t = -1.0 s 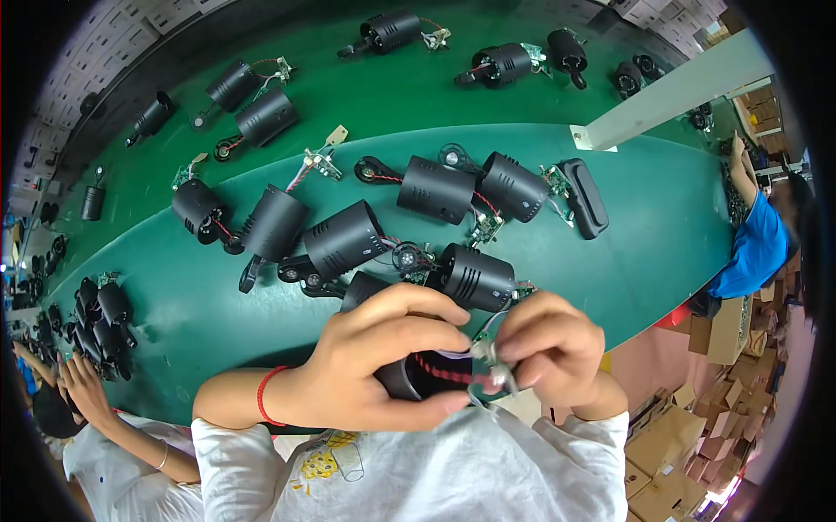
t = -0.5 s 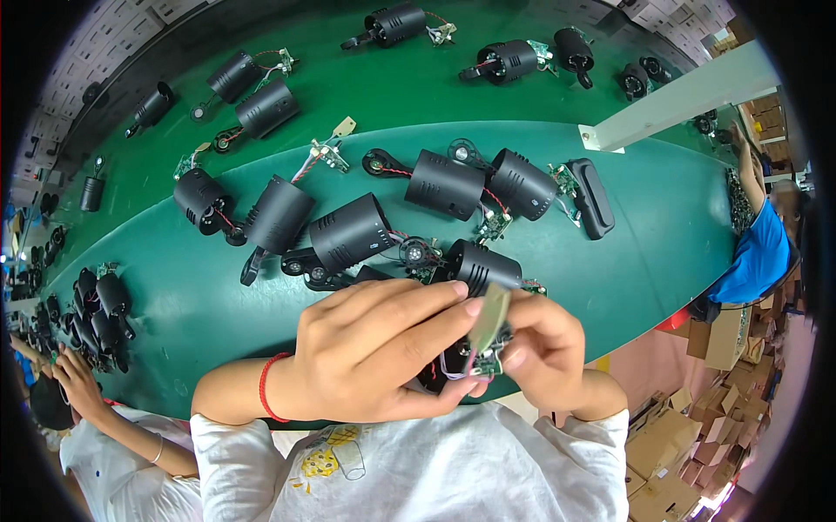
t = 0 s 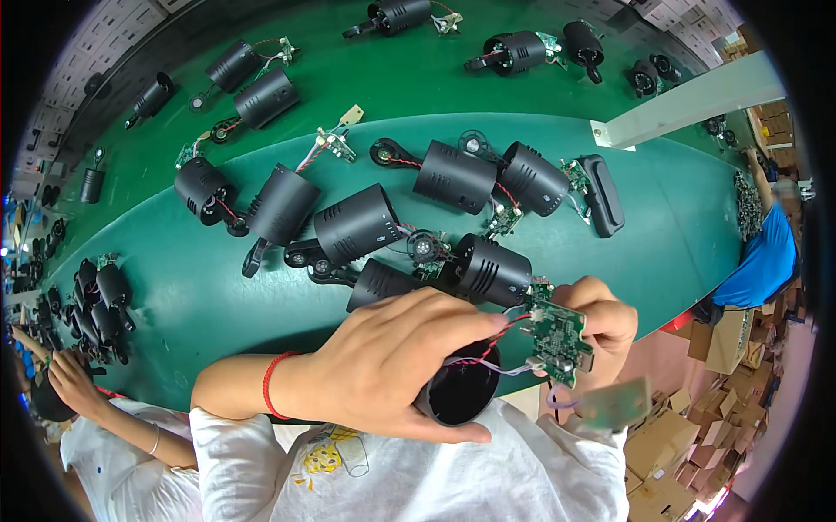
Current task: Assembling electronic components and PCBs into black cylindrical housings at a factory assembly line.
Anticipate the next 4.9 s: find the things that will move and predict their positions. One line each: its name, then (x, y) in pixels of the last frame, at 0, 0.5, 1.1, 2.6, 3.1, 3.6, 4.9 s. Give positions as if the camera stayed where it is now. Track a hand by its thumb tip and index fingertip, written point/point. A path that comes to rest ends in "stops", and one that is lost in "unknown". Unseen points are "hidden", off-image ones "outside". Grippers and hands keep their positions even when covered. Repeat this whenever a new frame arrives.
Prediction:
black cylindrical housing: (455, 384) (453, 376) (461, 357) (490, 366) (491, 373) (500, 367) (500, 381)
green circuit board with wires: (556, 339) (498, 362) (474, 350) (501, 368) hidden hidden hidden
left hand: (476, 427)/(506, 312) (472, 407)/(476, 311) (477, 392)/(473, 343) (510, 383)/(506, 319) (513, 391)/(520, 308) (524, 384)/(525, 301) (512, 395)/(519, 321)
right hand: (559, 369)/(553, 323) (509, 388)/(507, 352) (485, 365)/(498, 331) (518, 370)/(519, 346) (524, 376)/(499, 366) (526, 369)/(507, 355) (521, 391)/(500, 382)

